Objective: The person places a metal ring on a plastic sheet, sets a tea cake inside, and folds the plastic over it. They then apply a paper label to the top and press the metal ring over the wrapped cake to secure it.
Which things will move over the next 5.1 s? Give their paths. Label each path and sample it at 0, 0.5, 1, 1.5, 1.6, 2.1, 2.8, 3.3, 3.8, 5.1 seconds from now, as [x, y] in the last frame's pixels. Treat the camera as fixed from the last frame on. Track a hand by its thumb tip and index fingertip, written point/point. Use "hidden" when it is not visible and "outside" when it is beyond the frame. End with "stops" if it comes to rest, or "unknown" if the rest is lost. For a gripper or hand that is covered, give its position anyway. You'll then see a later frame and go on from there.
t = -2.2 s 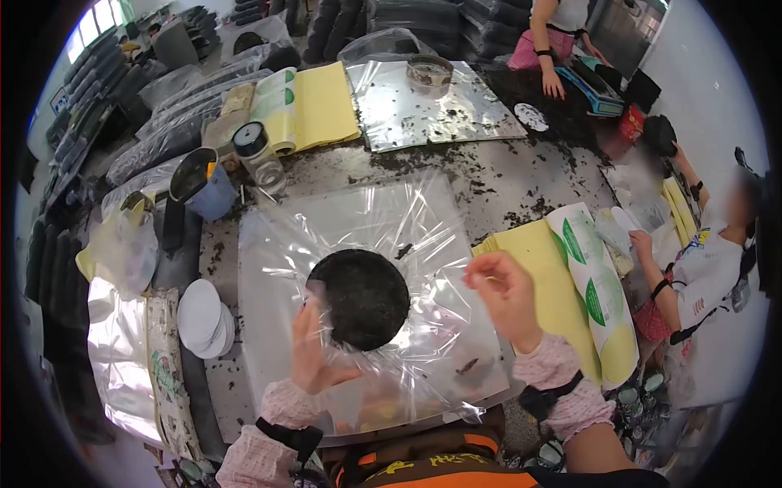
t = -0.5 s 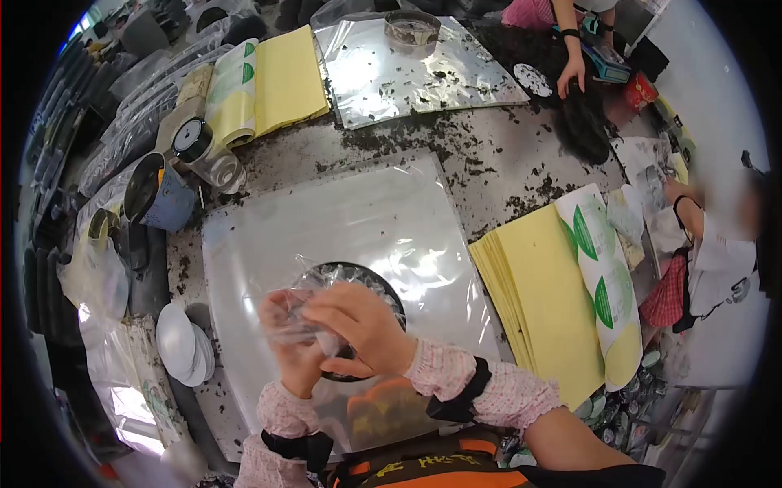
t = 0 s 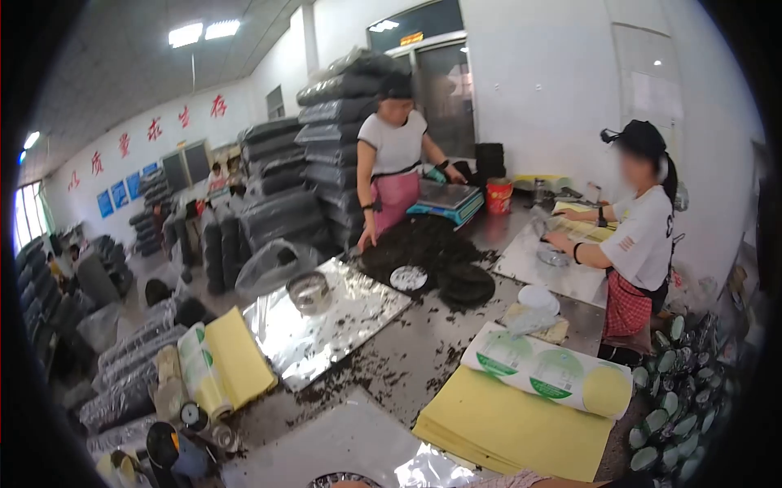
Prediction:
dark round tea cake: [345, 482] [345, 482] [345, 482] [345, 482] [345, 482] [345, 482] [345, 482] [345, 482] [345, 482] outside
round green label: [556, 373] [556, 373] [556, 373] [556, 373] [556, 373] [556, 373] [556, 373] [552, 370] outside outside

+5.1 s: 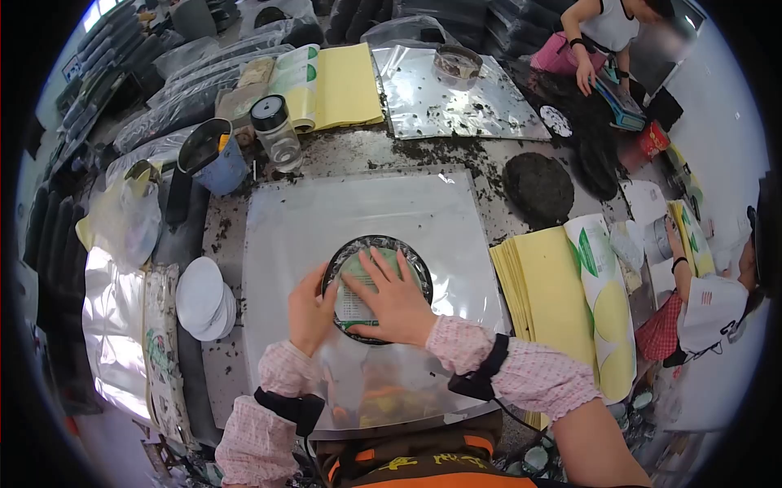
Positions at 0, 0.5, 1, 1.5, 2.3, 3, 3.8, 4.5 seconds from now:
metal ring: [378, 288] [409, 346] [374, 347] [370, 369] [363, 291] stops
dark round tea cake: [378, 288] [252, 477] hidden hidden hidden hidden hidden hidden
clear plastic sheet: [378, 283] [253, 473] hidden hidden hidden hidden hidden hidden
round green label: [373, 289] [253, 474] hidden hidden hidden hidden hidden hidden
dark round tea cake: [538, 188] [538, 188] [538, 188] [538, 188] [538, 188] [521, 184] [374, 274] [361, 294]
clear plastic sheet: hidden [362, 304] [370, 306] [364, 303] [374, 281] [370, 290] stops
left hand: [331, 284]/[326, 262] [366, 339]/[366, 321] [288, 419]/[283, 412] [285, 418]/[280, 411] [212, 310]/[206, 304] [204, 312]/[202, 305] [339, 313]/[320, 279] [348, 322]/[350, 257]
right hand: [355, 322]/[350, 271] [361, 371]/[345, 346] [409, 396]/[412, 367] [408, 410]/[415, 397] [479, 403]/[469, 384] [522, 181]/[523, 166] [384, 365]/[365, 314] [377, 313]/[360, 258]

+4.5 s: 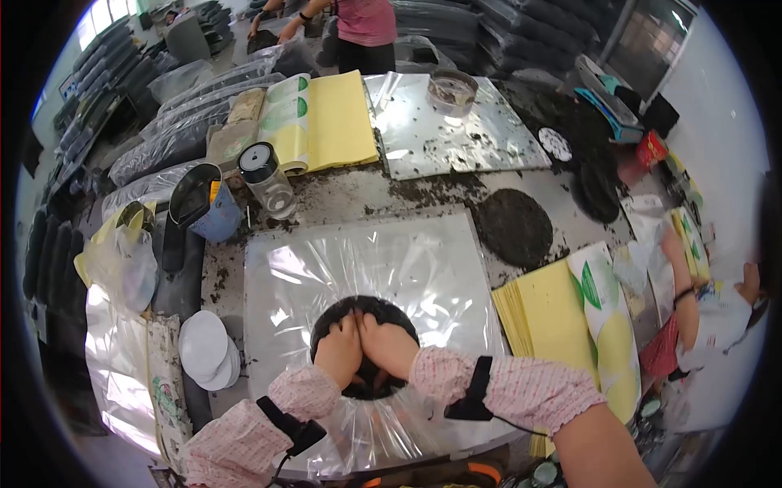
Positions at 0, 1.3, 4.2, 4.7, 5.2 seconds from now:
clear plastic sheet: [369, 335] [369, 335] [369, 335] [369, 335] [363, 295]
left hand: [352, 374]/[351, 312] [331, 339]/[317, 311] unknown
right hand: [380, 364]/[361, 313] [362, 385]/[343, 332] unknown

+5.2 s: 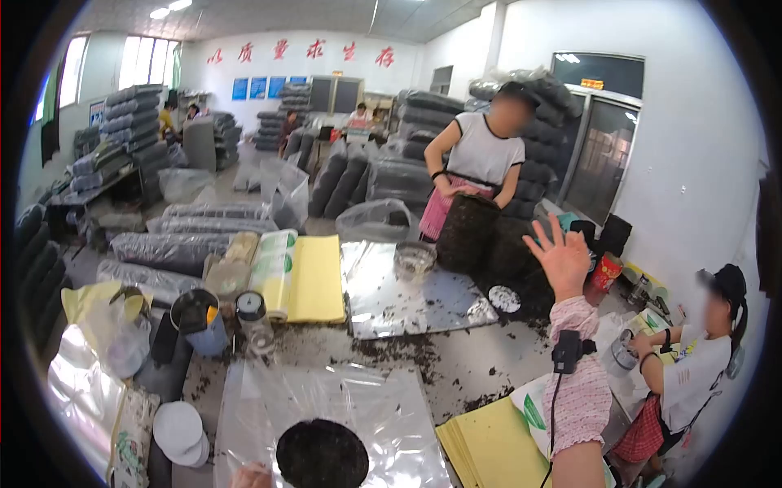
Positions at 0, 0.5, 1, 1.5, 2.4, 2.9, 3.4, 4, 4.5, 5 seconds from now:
clear plastic sheet: [325, 427] [317, 427] [307, 439] [310, 434] [316, 424] [319, 427] [317, 444] [326, 451] stops
round green label: [540, 409] [540, 409] [540, 409] [540, 409] [540, 409] [540, 409] [540, 409] [544, 408] [467, 380] [317, 452]
right hand: [579, 233]/[573, 244] [468, 359]/[456, 360] [427, 452]/[419, 457] unknown

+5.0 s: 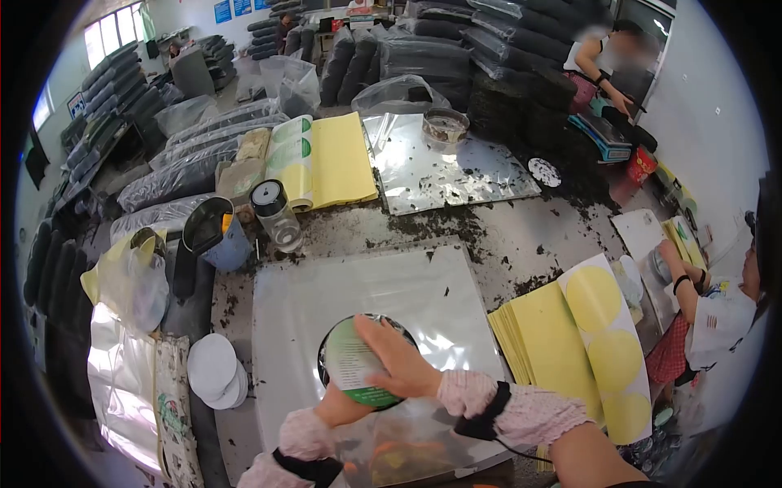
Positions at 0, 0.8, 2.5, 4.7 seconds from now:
metal ring: [369, 361] [369, 361] [373, 423] hidden
left hand: [372, 379]/[370, 345] [328, 355]/[323, 334] [307, 478]/[304, 473] unknown
right hand: [361, 388]/[355, 334] [359, 390]/[351, 351] [402, 469]/[417, 452] unknown

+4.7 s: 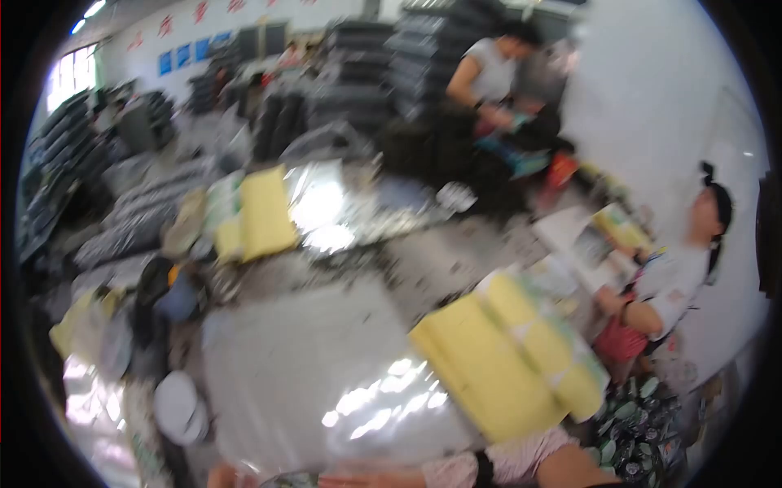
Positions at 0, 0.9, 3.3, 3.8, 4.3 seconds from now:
clear plastic sheet: hidden [309, 383] [333, 348] stops
white paper disc: [177, 404] [175, 403] [306, 381] stops

